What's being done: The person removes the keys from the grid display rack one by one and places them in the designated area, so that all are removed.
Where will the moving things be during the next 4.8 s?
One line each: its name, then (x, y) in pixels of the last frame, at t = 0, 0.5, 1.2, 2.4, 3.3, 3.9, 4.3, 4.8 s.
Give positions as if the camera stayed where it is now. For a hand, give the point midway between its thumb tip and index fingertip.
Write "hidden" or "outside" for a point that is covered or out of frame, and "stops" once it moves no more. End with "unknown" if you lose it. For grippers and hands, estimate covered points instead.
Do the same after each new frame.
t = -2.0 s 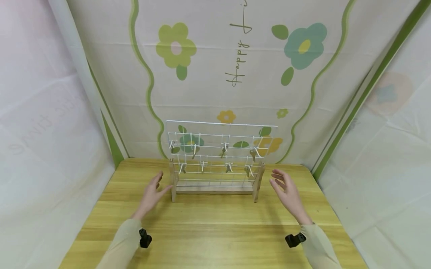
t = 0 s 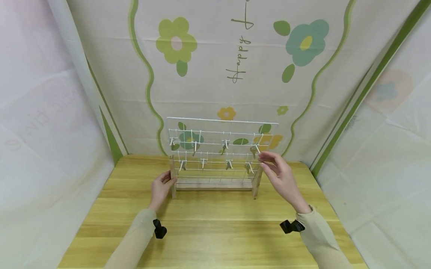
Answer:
right hand: (262, 161) (242, 156) (210, 157) (175, 162) (171, 147) stops

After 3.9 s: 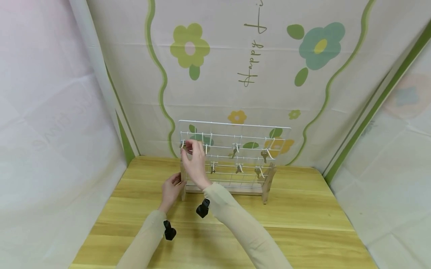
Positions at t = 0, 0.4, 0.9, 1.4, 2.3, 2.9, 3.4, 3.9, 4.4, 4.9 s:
silver key on a ring: (182, 146) (182, 146) (181, 148) (180, 152) (179, 165) (189, 183) (194, 198) (196, 213) stops
right hand: (182, 146) (181, 147) (181, 146) (181, 149) (181, 160) (188, 178) (194, 194) (195, 206) stops

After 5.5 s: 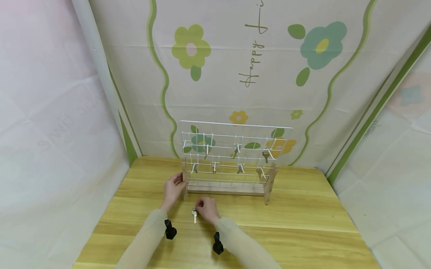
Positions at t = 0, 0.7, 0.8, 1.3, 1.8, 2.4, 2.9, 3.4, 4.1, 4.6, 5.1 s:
silver key on a ring: (206, 152) (206, 152) (206, 152) (206, 152) (206, 152) (206, 152) (206, 152) (206, 153) (207, 154) (205, 158) (205, 161)
right hand: (195, 209) (197, 210) (197, 209) (196, 200) (197, 189) (207, 164) (210, 152) (208, 151) (208, 152) (207, 156) (207, 159)

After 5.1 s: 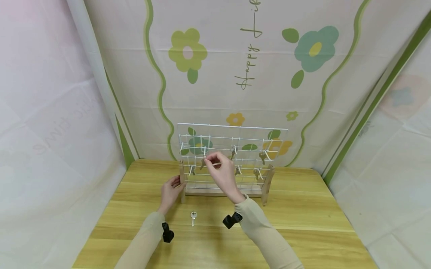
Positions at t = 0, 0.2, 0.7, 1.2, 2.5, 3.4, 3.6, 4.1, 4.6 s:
silver key on a ring: (203, 163) (203, 164) (202, 176) (202, 196) (202, 216) stops
right hand: (205, 161) (205, 162) (204, 173) (203, 194) (203, 213) (202, 213) (202, 213) (202, 213) (207, 203)

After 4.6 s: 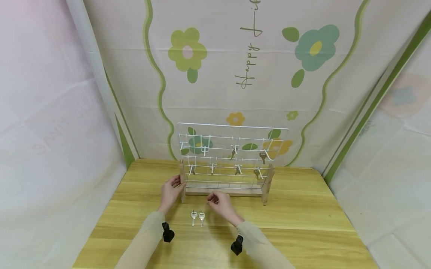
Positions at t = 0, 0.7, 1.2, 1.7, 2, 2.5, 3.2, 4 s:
silver key on a ring: (233, 153) (233, 153) (233, 153) (234, 153) (233, 153) (234, 157) (233, 161) (219, 187)
right hand: (207, 203) (219, 179) (234, 161) (238, 151) (236, 151) (236, 154) (238, 158) (222, 184)

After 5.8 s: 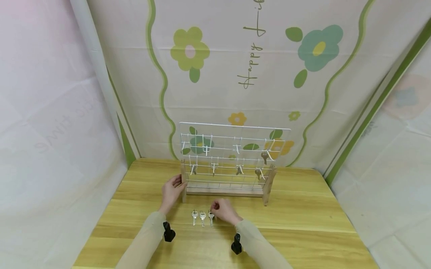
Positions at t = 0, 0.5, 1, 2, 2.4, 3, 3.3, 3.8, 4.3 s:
right hand: (211, 213) (212, 213) (213, 213) (232, 189) (249, 179) (270, 164) (270, 157) (268, 154) (267, 154)

